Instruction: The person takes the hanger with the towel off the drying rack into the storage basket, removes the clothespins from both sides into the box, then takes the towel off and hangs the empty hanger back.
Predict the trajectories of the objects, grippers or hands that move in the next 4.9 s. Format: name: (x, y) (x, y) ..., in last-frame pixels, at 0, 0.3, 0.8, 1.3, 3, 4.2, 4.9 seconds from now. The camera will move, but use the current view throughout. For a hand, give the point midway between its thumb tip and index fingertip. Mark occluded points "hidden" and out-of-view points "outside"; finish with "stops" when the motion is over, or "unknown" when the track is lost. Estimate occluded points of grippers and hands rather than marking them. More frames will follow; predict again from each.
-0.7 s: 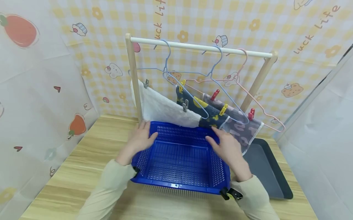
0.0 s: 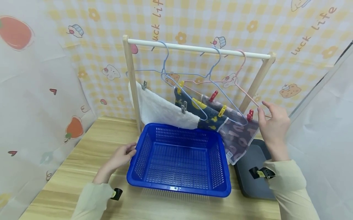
pink wire hanger: (235, 96) (235, 96) (235, 95) (252, 85) hidden (192, 117) (185, 124)
gray towel with pink letters: (235, 130) (235, 130) (234, 130) (242, 123) hidden (194, 155) (190, 161)
red clothespin: (250, 116) (250, 116) (251, 115) (269, 109) hidden (225, 135) (220, 141)
red clothespin: (213, 96) (213, 96) (213, 96) (227, 85) hidden (173, 129) (170, 137)
left hand: (133, 148) (134, 148) (134, 148) (134, 148) (134, 148) (129, 121) (128, 131)
right hand: (261, 104) (257, 104) (255, 102) (276, 95) unknown

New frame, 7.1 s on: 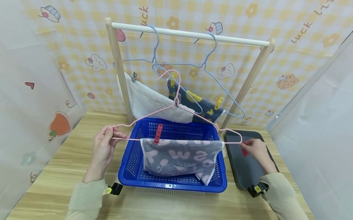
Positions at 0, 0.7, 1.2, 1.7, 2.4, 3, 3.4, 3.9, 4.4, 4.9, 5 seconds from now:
red clothespin: (244, 150) (238, 150) (236, 151) stops
red clothespin: (158, 133) (158, 134) (158, 134) (158, 134) (158, 134) (158, 135) (155, 137) (160, 130) (190, 127) (233, 129) (238, 132)

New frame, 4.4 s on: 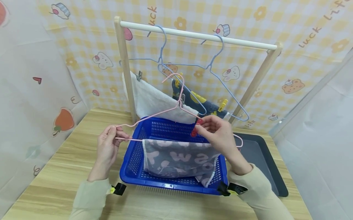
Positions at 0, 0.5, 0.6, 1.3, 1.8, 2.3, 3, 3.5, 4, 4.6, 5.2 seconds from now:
pink wire hanger: (179, 122) (178, 122) (178, 123) (180, 122) (180, 122) (179, 121) (177, 119) (171, 111) (173, 117) stops
gray towel with pink letters: (181, 160) (181, 160) (181, 160) (183, 160) (183, 159) (182, 160) (182, 157) (175, 152) (170, 156) (173, 155) (175, 151)
red clothespin: (196, 128) (239, 132) (244, 135) (248, 147) (247, 155) stops
left hand: (114, 128) (114, 128) (115, 128) (117, 126) (116, 126) (116, 126) (113, 126) (106, 125) stops
right hand: (197, 126) (236, 128) (241, 131) (249, 148) (247, 152) (246, 151) (215, 152) (205, 166) (211, 145) (206, 158) (202, 164)

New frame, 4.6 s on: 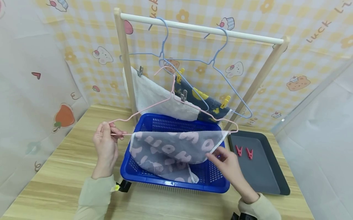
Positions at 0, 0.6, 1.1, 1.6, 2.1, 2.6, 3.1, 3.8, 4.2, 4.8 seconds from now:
pink wire hanger: (173, 112) (172, 112) (173, 112) (170, 112) (172, 115) (175, 121) (181, 128) (234, 135) (266, 147) (286, 144)
gray towel with pink letters: (174, 153) (176, 148) (174, 153) (175, 163) stops
left hand: (105, 123) (106, 122) (106, 123) (104, 122) (103, 123) (107, 125) (118, 127) (123, 135) (127, 137) (128, 138)
right hand: (208, 155) (203, 162) (210, 151) (202, 165) (214, 147) (233, 134) (232, 143) (294, 165) (332, 183) outside

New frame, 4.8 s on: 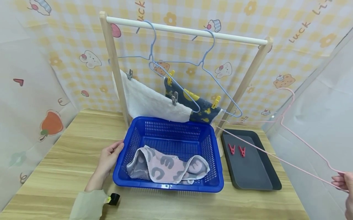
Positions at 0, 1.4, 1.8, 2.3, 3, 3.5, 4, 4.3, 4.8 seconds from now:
pink wire hanger: (276, 141) (243, 89) (242, 89) (237, 86) stops
blue wire hanger: (201, 78) (201, 78) (201, 78) (201, 78) (200, 79) (203, 74) (221, 69) (244, 73) (277, 79)
dark blue towel with yellow pattern: (191, 101) (191, 101) (191, 101) (191, 101) (192, 103) (193, 101) (208, 104) (225, 109) (242, 122)
yellow clothespin: (216, 101) (216, 101) (216, 101) (216, 101) (215, 103) (219, 99) (239, 97) (264, 105) (300, 117)
yellow clothespin: (170, 78) (170, 78) (170, 78) (170, 78) (170, 78) (171, 75) (187, 69) (205, 70) (223, 77)
right hand: (342, 173) (288, 116) (283, 113) (249, 104) (224, 95) (231, 90) (255, 87) (286, 94) (331, 104)

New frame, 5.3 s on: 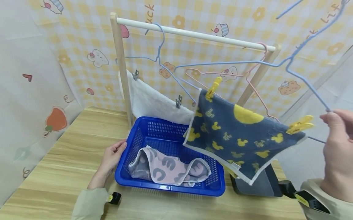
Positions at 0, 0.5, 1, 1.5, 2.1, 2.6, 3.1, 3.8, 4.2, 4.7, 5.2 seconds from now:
blue wire hanger: (273, 87) (214, 96) (207, 110) (206, 109) (204, 101) (176, 118) (177, 130) (177, 140) (177, 140) (175, 136) (175, 136)
dark blue towel with yellow pattern: (238, 136) (206, 137) (202, 150) (199, 154) (195, 139) (175, 142) (177, 149) (176, 153) stops
yellow clothespin: (299, 125) (248, 120) (250, 134) (251, 136) (238, 126) (210, 136) (208, 147) (206, 158) (206, 158) (205, 154) (205, 153)
yellow clothespin: (213, 88) (172, 101) (161, 120) (156, 123) (163, 106) (144, 125) (148, 142) (146, 155) (146, 154) (146, 151) (145, 151)
left hand: (124, 142) (124, 142) (123, 142) (123, 142) (124, 143) (117, 136) (117, 133) (124, 147) (124, 146) (123, 143) (123, 142)
right hand: (330, 110) (268, 106) (272, 117) (272, 119) (254, 113) (221, 125) (216, 135) (211, 146) (210, 145) (200, 146) (201, 147)

